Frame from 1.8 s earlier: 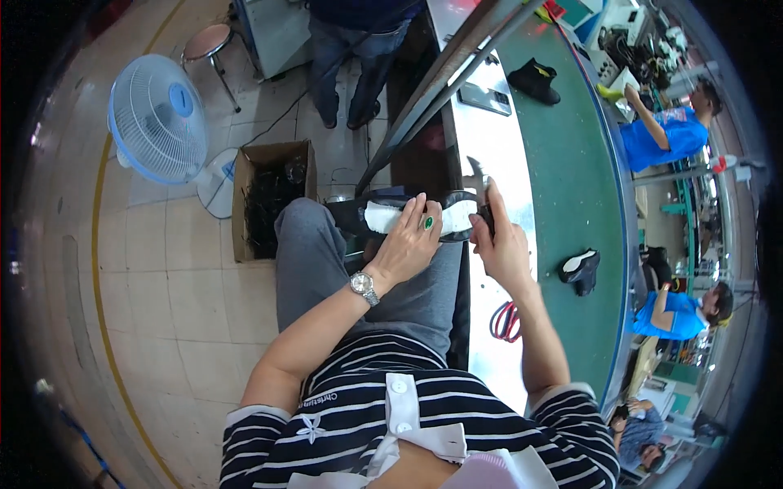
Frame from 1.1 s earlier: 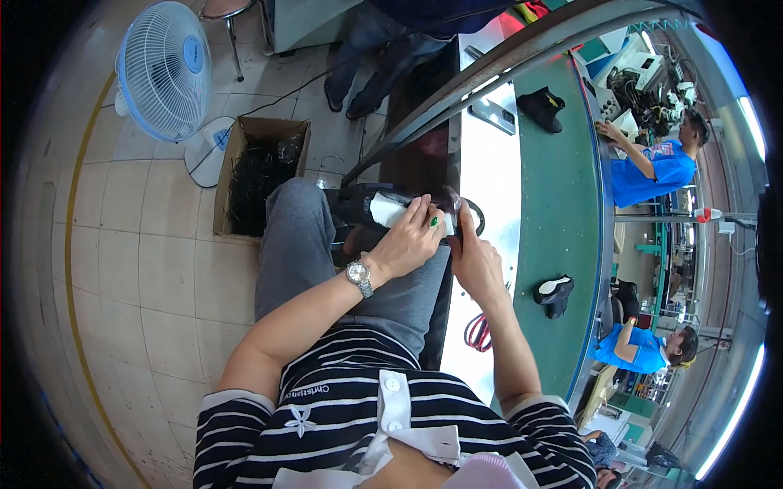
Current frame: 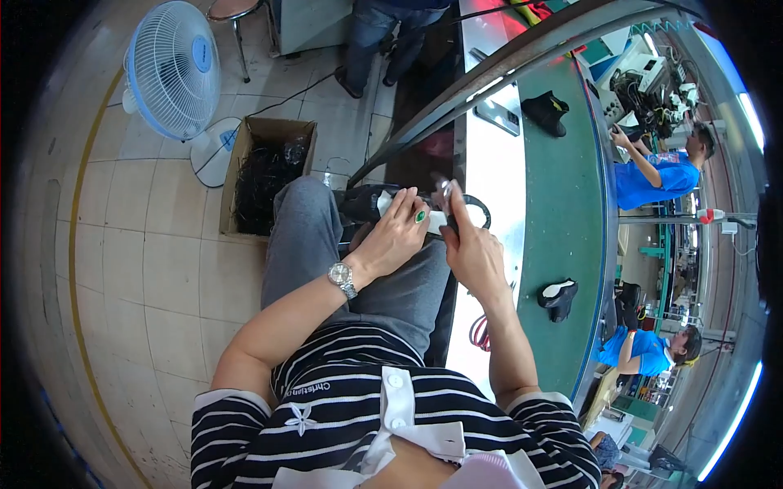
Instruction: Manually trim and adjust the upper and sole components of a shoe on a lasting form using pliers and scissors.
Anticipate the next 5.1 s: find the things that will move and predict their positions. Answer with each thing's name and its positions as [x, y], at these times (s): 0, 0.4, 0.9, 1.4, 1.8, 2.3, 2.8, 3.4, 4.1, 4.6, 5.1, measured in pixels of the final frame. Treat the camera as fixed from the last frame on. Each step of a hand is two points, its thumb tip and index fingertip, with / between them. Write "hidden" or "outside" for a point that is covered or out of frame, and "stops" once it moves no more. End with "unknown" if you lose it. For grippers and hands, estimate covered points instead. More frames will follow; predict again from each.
black ankle boot on a last with white insole: [416, 210] [416, 214] [412, 210] [411, 215] [355, 251] [370, 260] [375, 262] [367, 265] [363, 266] [367, 266] [372, 264]
lasting pliers with dark green handles: [448, 208] [451, 200] [426, 201] [470, 190] [425, 269] [387, 280] [386, 295] [392, 211] [390, 226] [383, 249] [405, 276]
left hand: [413, 231]/[421, 209] [387, 224]/[400, 182] [386, 226]/[398, 174] [387, 231]/[403, 162] [344, 251]/[328, 236] [350, 271]/[343, 261] [363, 235]/[370, 220] [374, 243]/[369, 210] [371, 245]/[365, 213] [372, 271]/[362, 217] [334, 245]/[362, 233]
right hand: [449, 233]/[464, 182] [436, 230]/[458, 184] [426, 226]/[441, 176] [462, 204]/[478, 173] [419, 286]/[419, 254] [401, 304]/[379, 257] [391, 319]/[377, 271] [407, 233]/[387, 188] [402, 247]/[386, 199] [396, 270]/[382, 223] [420, 295]/[399, 250]

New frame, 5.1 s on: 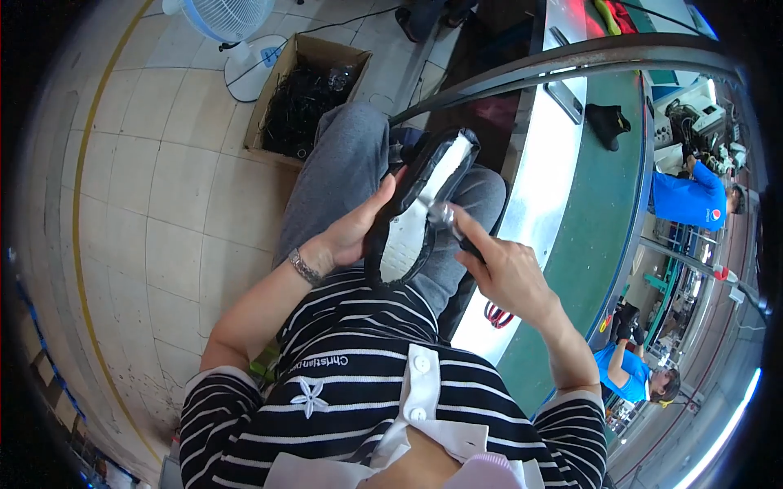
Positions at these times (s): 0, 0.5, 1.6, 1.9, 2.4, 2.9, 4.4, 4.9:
lasting pliers with dark green handles: [456, 230] [427, 254] [427, 195] [440, 203] [419, 262] [423, 220] [411, 228] [453, 159]
left hand: [386, 178]/[414, 172] [411, 210]/[410, 180] [409, 232]/[403, 174] [393, 208]/[399, 174] [387, 211]/[396, 187] [407, 262]/[392, 182] [398, 284]/[387, 188] [396, 279]/[390, 184]
right hand: [466, 253]/[457, 199] [454, 268]/[420, 241] [439, 229]/[436, 174] [454, 231]/[442, 180] [433, 286]/[414, 242] [434, 258]/[422, 203] [427, 254]/[420, 202] [461, 188]/[462, 147]

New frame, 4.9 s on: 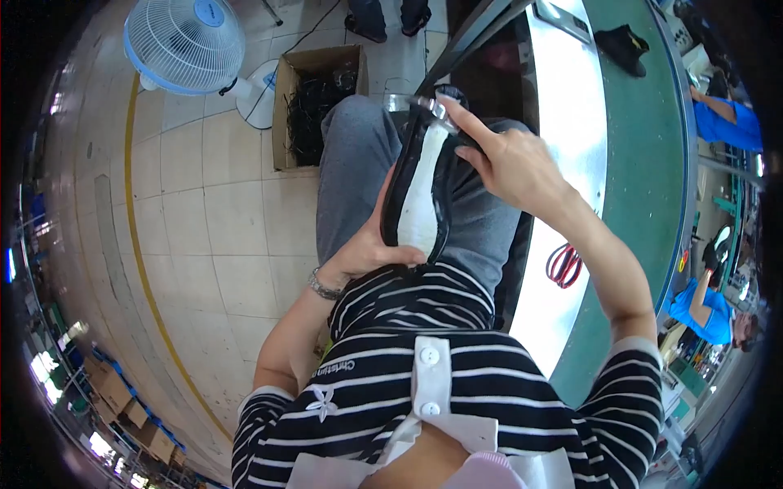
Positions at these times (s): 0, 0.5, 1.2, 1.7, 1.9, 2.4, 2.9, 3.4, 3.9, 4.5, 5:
black ankle boot on a last with white insole: [422, 178] [425, 176] [435, 147] [448, 180] [456, 168] [630, 199] [639, 212] stops
black ankle boot on a last with white insole: [621, 49] [621, 49] [621, 49] [621, 49] [621, 49] [621, 49] [621, 49] [628, 71] [631, 180] [452, 175] [385, 190]
lasting pliers with dark green handles: [445, 122] [466, 215] [557, 202] [556, 197] [556, 197] [556, 197] [556, 197] [556, 197] hidden hidden [551, 186]
thin black band: hidden hidden hidden hidden hidden hidden hidden hidden [573, 233] [454, 184] [374, 160]
left hand: [423, 261]/[398, 167] [423, 263]/[403, 175] [440, 229]/[407, 109] [443, 259]/[433, 139] [467, 235]/[461, 167] [391, 138]/[356, 85] [379, 149]/[359, 109] [383, 148]/[364, 109] [528, 222]/[556, 126] [438, 253]/[436, 152] [380, 170]/[379, 171]
right hand: [465, 149]/[449, 106] [483, 241]/[470, 188] [550, 216]/[573, 202] [482, 238]/[505, 188] [472, 263]/[481, 213] [633, 213]/[627, 212] [614, 73]/[618, 72] [628, 75]/[630, 79] [681, 135]/[670, 137] [542, 161]/[535, 142] [544, 197]/[559, 183]

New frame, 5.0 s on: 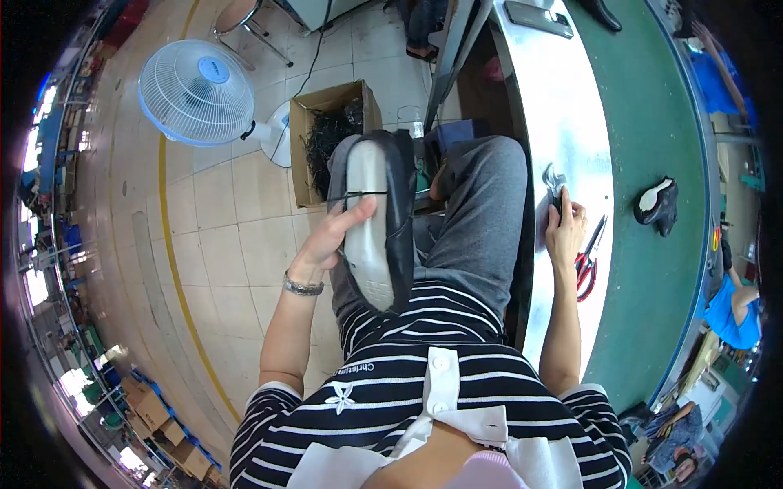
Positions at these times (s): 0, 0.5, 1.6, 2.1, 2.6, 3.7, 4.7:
black ankle boot on a last with white insole: [377, 220] [402, 221] [411, 210] stops
lasting pliers with dark green handles: [557, 196] [500, 186] [440, 173] [447, 165] [428, 101] [460, 105] [568, 198]
thin black band: [365, 193] [404, 180] [423, 181] [420, 180] [418, 178] [420, 171] [407, 174]
left hand: [367, 203]/[375, 202] [410, 188]/[393, 156] [410, 146]/[409, 126] [395, 163]/[407, 139] [393, 164]/[408, 138] [395, 146]/[384, 125] [386, 152]/[407, 130]
right hand: [551, 208]/[566, 190] [496, 202]/[501, 167] [448, 198]/[453, 158] [472, 194]/[461, 143] [454, 152]/[451, 72] [454, 142]/[480, 73] [559, 211]/[582, 194]

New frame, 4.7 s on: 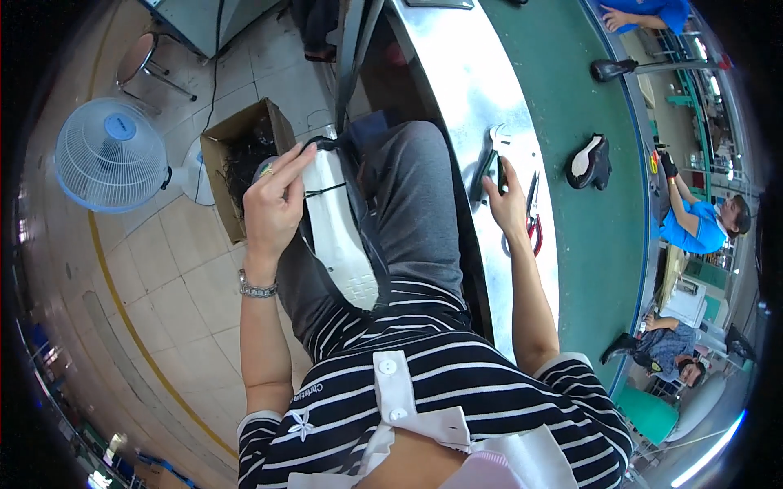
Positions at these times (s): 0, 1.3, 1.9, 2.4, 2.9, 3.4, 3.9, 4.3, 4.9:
black ankle boot on a last with white insole: [343, 226] [341, 233] [338, 234] [338, 234] [400, 158] [388, 146] [393, 156] [387, 153] [380, 151]
lasting pliers with dark green handles: [492, 165] [492, 174] [492, 174] [490, 163] [505, 188] [463, 158] [453, 169] [482, 114] [471, 121]
red-handled scissors: [532, 220] [406, 265] [525, 232] [516, 236] stops
thin black band: [324, 189] [338, 190] [135, 256] hidden hidden hidden hidden hidden hidden
left hand: [299, 174]/[314, 147] [330, 205]/[320, 180] [157, 230]/[146, 208] [341, 245]/[327, 201] [421, 149]/[422, 121] [420, 116]/[398, 101] [405, 184]/[406, 124] [406, 180]/[408, 133] [408, 174]/[406, 129]
right hand: [486, 179]/[505, 156] [403, 281]/[418, 295] [526, 238]/[535, 237] [481, 159]/[507, 151] [490, 185]/[497, 165] [454, 163]/[442, 132] [441, 190]/[445, 147] [457, 156]/[455, 104] [462, 143]/[471, 100]

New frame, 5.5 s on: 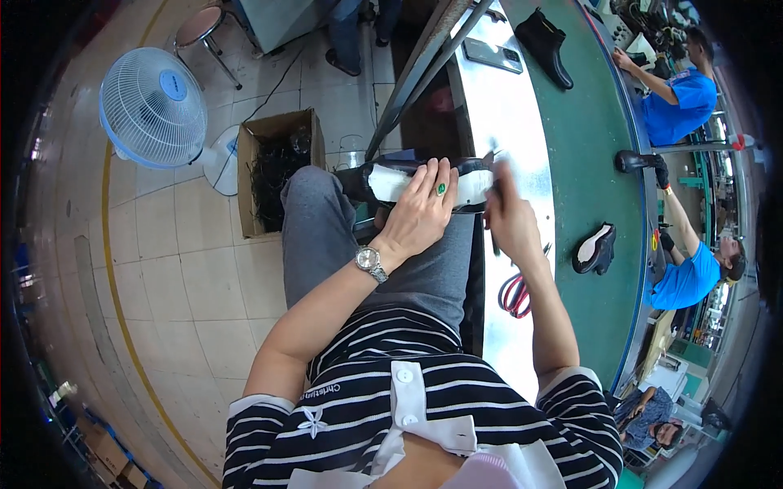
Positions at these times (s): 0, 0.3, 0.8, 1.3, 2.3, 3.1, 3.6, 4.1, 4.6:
black ankle boot on a last with white insole: [418, 185] [416, 185] [416, 184] [421, 182] [418, 181] [414, 181] [405, 190] [352, 239] [375, 239]
lasting pliers with dark green handles: [495, 196] [493, 195] [491, 179] [475, 186] [444, 176] [427, 159] [470, 148] [428, 254] [410, 268]
left hand: [443, 209]/[453, 169] [443, 209]/[453, 168] [444, 210]/[449, 173] [448, 199]/[447, 162] [423, 192]/[427, 164] [395, 204]/[384, 152] [397, 211]/[375, 142] [335, 238]/[326, 243] [362, 270]/[352, 254]
right hand: [487, 194]/[506, 157] [481, 192]/[498, 150] [483, 196]/[501, 145] [476, 208]/[481, 155] [454, 205]/[447, 149] [425, 205]/[437, 143] [476, 172]/[471, 119] [428, 288]/[412, 234] [415, 297]/[380, 249]

